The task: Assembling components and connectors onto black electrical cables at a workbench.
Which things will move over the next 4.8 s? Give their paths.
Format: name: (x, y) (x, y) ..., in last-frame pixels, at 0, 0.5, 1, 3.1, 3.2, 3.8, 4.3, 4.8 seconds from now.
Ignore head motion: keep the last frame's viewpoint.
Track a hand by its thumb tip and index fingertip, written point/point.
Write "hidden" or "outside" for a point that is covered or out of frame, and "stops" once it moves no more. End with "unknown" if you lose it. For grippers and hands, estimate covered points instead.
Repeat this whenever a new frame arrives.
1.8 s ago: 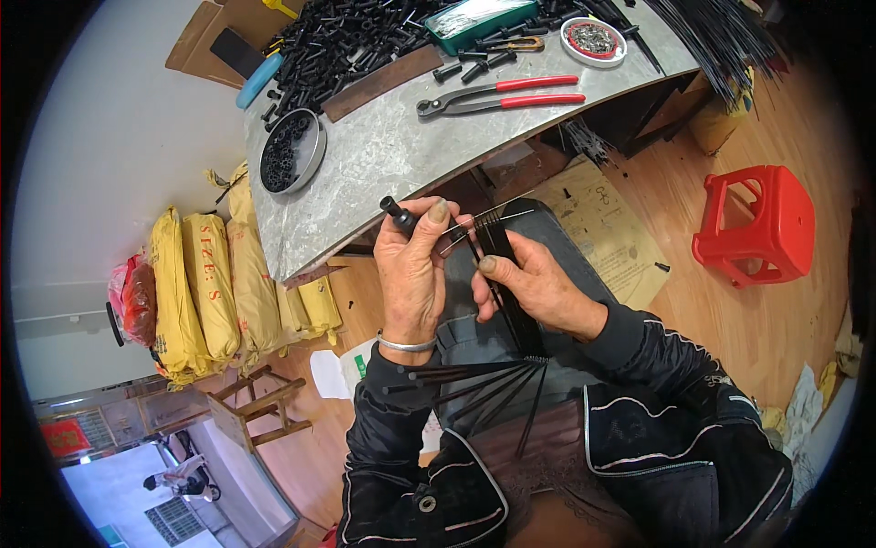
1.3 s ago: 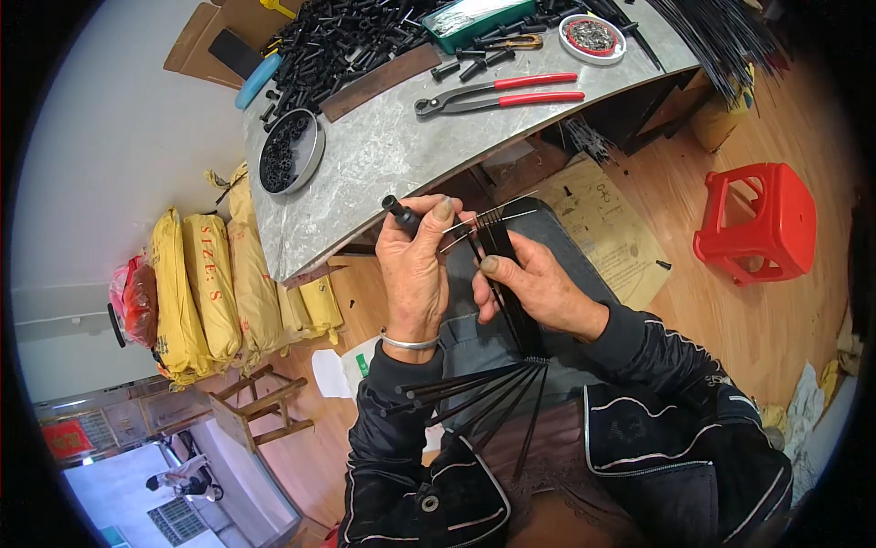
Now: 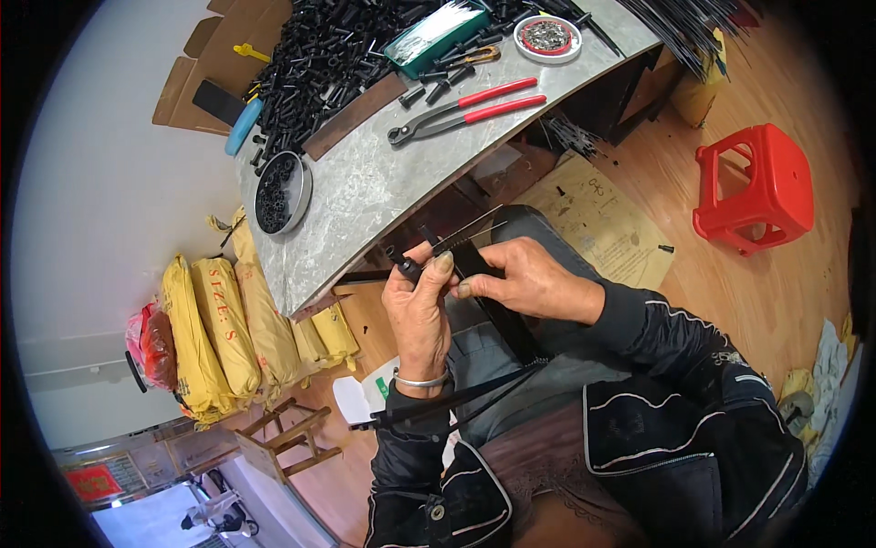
black plastic tubular connector: (407, 266) (402, 272) (406, 283) (418, 228) stops
left hand: (441, 257)/(434, 241) (436, 263)/(433, 246) (436, 266)/(434, 254) (411, 233)/(420, 202) (411, 233)/(420, 202) (391, 231)/(419, 213) (392, 232)/(413, 214) (432, 257)/(431, 237)
right hand: (465, 289)/(478, 284) (460, 290)/(460, 294) (458, 292)/(453, 274) (452, 278)/(448, 258) (453, 278)/(449, 259) (446, 281)/(439, 266) stops

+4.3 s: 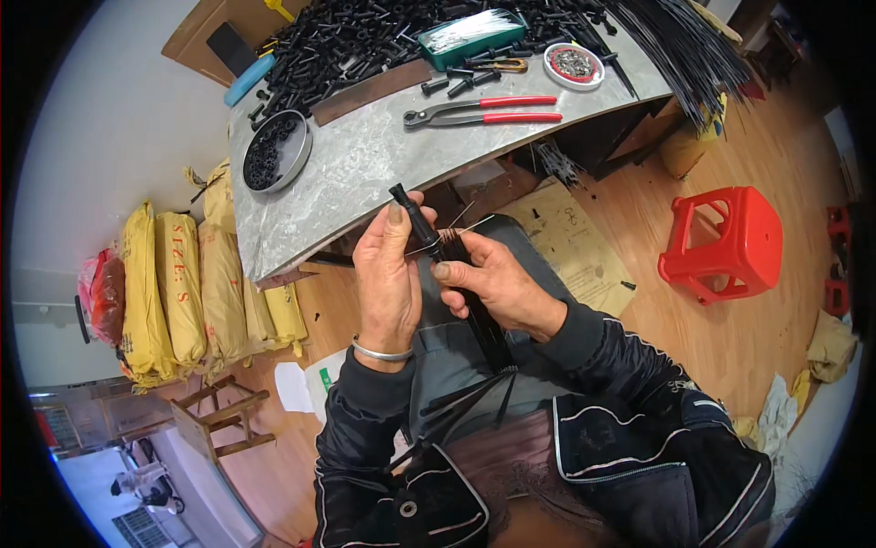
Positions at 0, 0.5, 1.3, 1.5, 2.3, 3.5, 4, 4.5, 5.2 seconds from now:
black plastic tubular connector: (415, 216) (418, 211) (416, 227) (406, 225) (416, 221) (414, 231) (416, 225) (456, 182) (431, 187)
bundle of thin black rods threaded on wire: (479, 315) (484, 315) (481, 320) (478, 321) (479, 319) (482, 323) (483, 321) (492, 300) (475, 288)
left hand: (394, 208)/(416, 196) (431, 240)/(430, 222) (433, 271)/(424, 232) (425, 268)/(420, 232) (432, 271)/(424, 236) (438, 279)/(434, 242) (439, 278)/(443, 236) (458, 275)/(442, 237) (448, 232)/(431, 208)
right hand: (435, 269)/(426, 249) (439, 265)/(430, 254) (456, 283)/(452, 290) (440, 288)/(452, 293) (447, 288)/(449, 296) (455, 279)/(437, 286) (451, 277)/(434, 276) (458, 241)/(447, 234) (463, 247)/(473, 233)

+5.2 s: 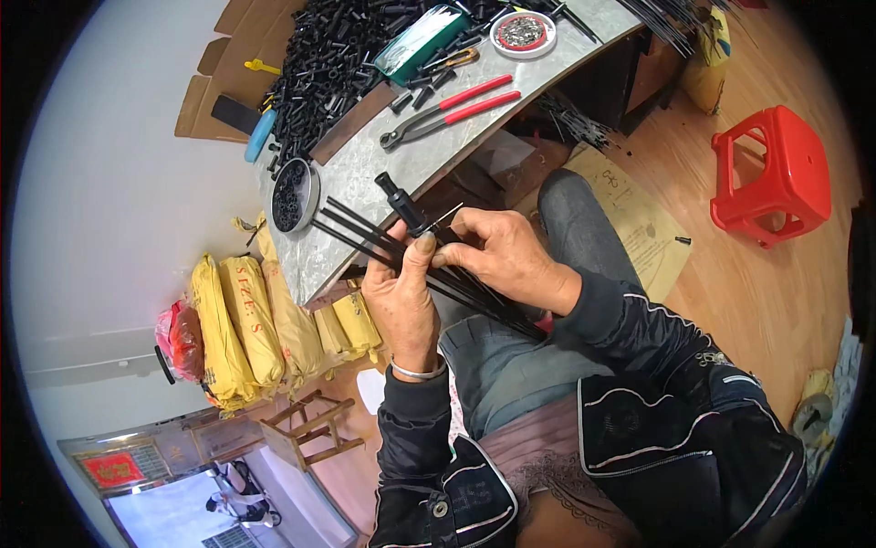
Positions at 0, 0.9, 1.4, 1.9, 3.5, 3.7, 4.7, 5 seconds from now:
black plastic tubular connector: (401, 203) (395, 220) (398, 224) (392, 224) (388, 233) (388, 232) (387, 218) (387, 223)
left hand: (424, 239)/(409, 220) (421, 255)/(405, 235) (421, 250)/(414, 229) (417, 253)/(409, 230) (397, 257)/(418, 231) (398, 256)/(424, 231) (398, 243)/(428, 228) (399, 246)/(426, 228)
right hand: (441, 249)/(455, 233) (432, 267)/(458, 271) (433, 272)/(464, 272) (435, 265)/(462, 270) (429, 275)/(439, 252) (426, 273)/(414, 236) (455, 245)/(466, 243) (450, 233)/(452, 248)

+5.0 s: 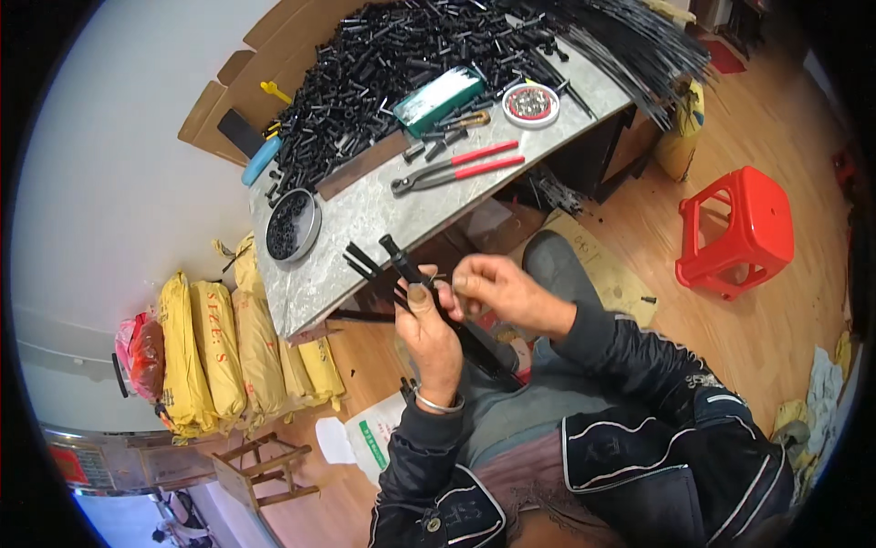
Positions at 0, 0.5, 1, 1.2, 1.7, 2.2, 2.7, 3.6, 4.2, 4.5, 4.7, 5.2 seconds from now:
black plastic tubular connector: (401, 260) (388, 272) (380, 267) (385, 266) (387, 265) (410, 274) (412, 268) (403, 279) (396, 273) stops
bundle of thin black rods threaded on wire: (456, 329) (433, 329) (431, 327) (433, 328) (434, 329) (441, 327) (441, 325) (437, 333) (433, 331) (433, 329) (435, 333) (440, 333)
red-handled pincer pliers: (454, 167) (456, 167) (510, 278) (511, 264) (519, 287) (534, 334) (536, 336) (534, 337) (524, 317) (529, 317) (530, 313) (533, 307)
left hand: (413, 282)/(435, 270) (395, 297)/(430, 292) (391, 289)/(423, 285) (394, 290)/(426, 287) (399, 289)/(431, 284) (408, 303)/(451, 294) (412, 303)/(453, 295) (403, 314)/(447, 304) (387, 303)/(440, 298) (393, 302)/(446, 297) (405, 302)/(445, 298) (403, 301)/(446, 293)
right hand: (458, 276)/(458, 291) (461, 173)/(470, 157) (534, 284)/(528, 266) (543, 270)/(528, 253) (538, 301)/(532, 290) (545, 342)/(545, 337) (552, 338)/(558, 359) (525, 357)/(521, 366) (519, 347)/(555, 347) (523, 348)/(551, 349) (522, 343)/(541, 330) (537, 338)/(547, 323)

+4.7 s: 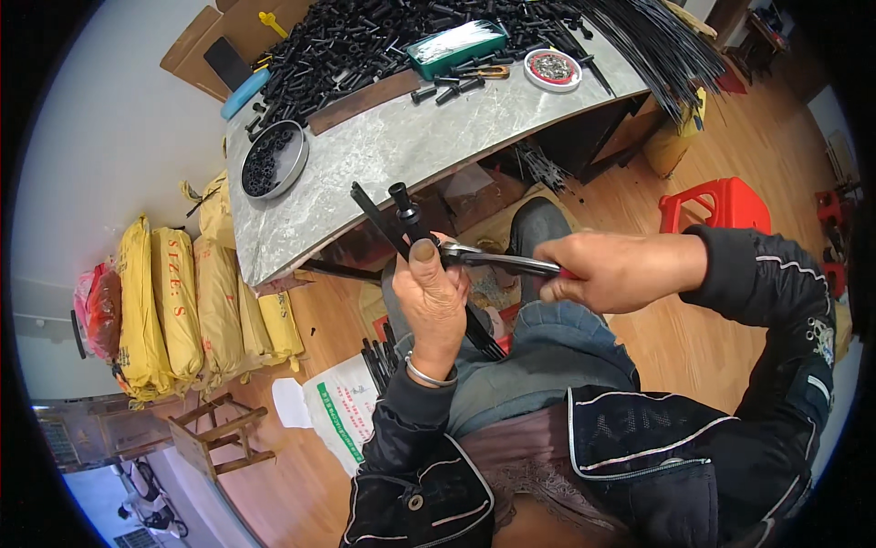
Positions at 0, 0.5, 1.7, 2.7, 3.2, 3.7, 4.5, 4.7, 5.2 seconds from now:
black plastic tubular connector: (408, 214) (408, 210) (402, 212) (392, 215) (429, 203) (428, 188) (410, 229) (409, 223) (426, 196)
bundle of thin black rods threaded on wire: (441, 284) (446, 283) (444, 282) (437, 285) (444, 264) (432, 258) (436, 289) (437, 285) (430, 265)
red-handled pincer pliers: (550, 269) (548, 264) (534, 258) (533, 254) (542, 304) (563, 234) (558, 274) (560, 247) (576, 227)
left hand: (415, 242)/(450, 247) (413, 241)/(452, 241) (407, 230)/(443, 250) (414, 228)/(435, 244) (447, 218)/(457, 222) (436, 209)/(454, 214) (407, 250)/(442, 250) (413, 241)/(440, 244) (443, 216)/(448, 211)
right hand: (537, 301)/(554, 290) (549, 298)/(557, 284) (530, 276)/(539, 251) (556, 269)/(546, 246) (534, 308)/(531, 284) (570, 250)/(549, 226) (574, 298)/(562, 278) (566, 268)/(559, 248) (587, 251)/(557, 214)

